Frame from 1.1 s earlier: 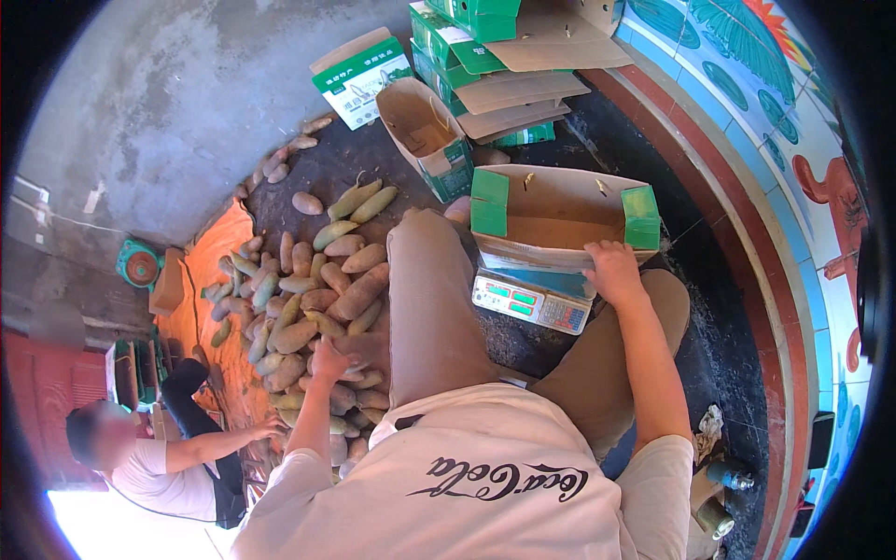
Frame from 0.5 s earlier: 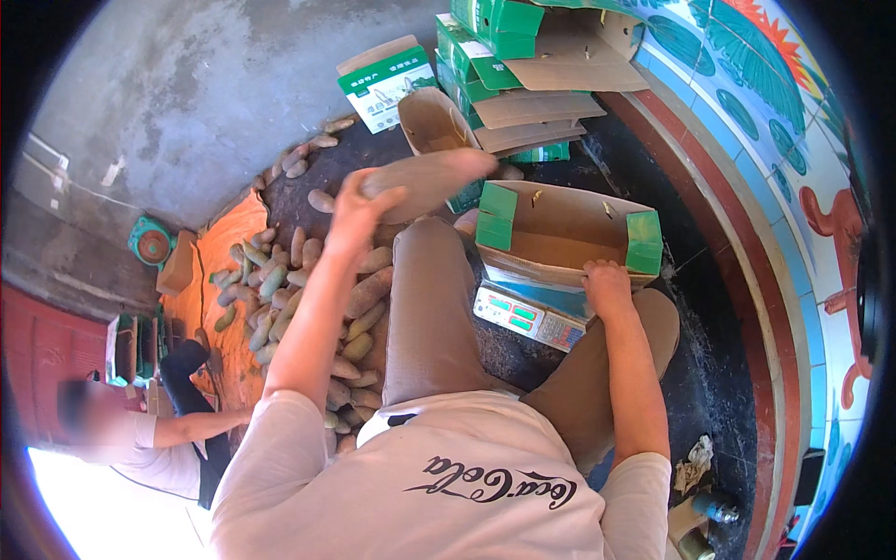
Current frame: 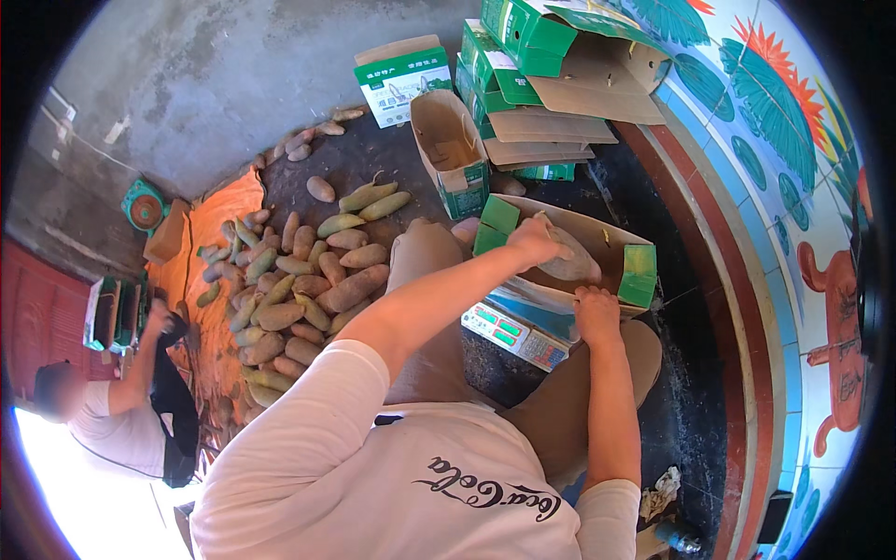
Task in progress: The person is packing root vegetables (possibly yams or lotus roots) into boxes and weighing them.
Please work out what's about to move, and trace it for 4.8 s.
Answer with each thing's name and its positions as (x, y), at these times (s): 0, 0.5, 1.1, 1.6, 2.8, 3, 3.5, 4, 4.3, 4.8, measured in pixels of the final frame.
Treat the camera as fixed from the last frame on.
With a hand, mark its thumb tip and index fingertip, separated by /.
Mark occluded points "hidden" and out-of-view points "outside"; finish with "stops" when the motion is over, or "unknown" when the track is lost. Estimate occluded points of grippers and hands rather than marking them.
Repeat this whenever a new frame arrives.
long green root vegetable: hidden hidden (273, 399) (273, 399) (273, 399) (272, 398) (325, 328) (406, 177) (547, 218) hidden
left hand: (568, 256)/(549, 228) (508, 214)/(510, 194) (352, 390)/(348, 372) (364, 424)/(363, 413) (325, 430)/(319, 412) (321, 419)/(318, 404) (332, 318)/(321, 310) (370, 167)/(370, 164) (521, 179)/(515, 179) (362, 230)/(364, 227)

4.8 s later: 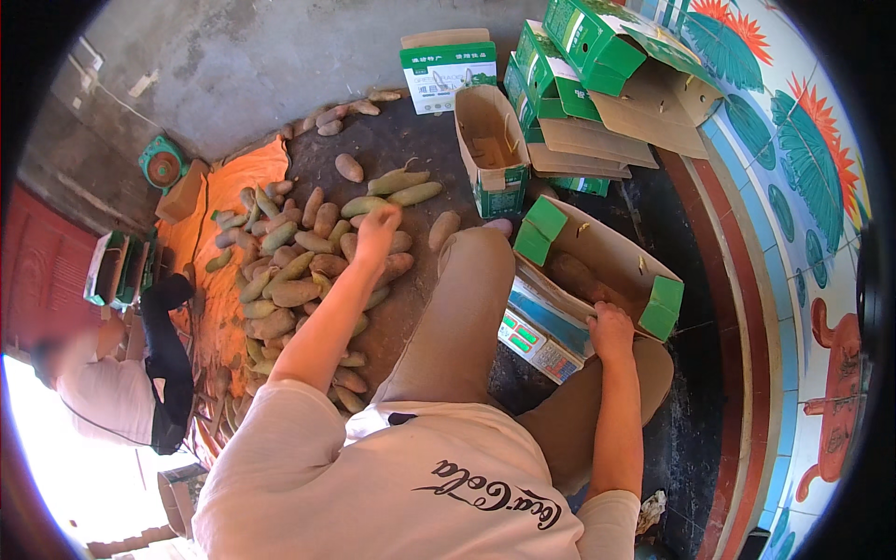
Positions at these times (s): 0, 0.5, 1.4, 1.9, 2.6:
left hand: (399, 216)/(401, 214) (342, 373)/(342, 364) (322, 388)/(323, 377) (318, 388)/(319, 379) (311, 388)/(312, 382)

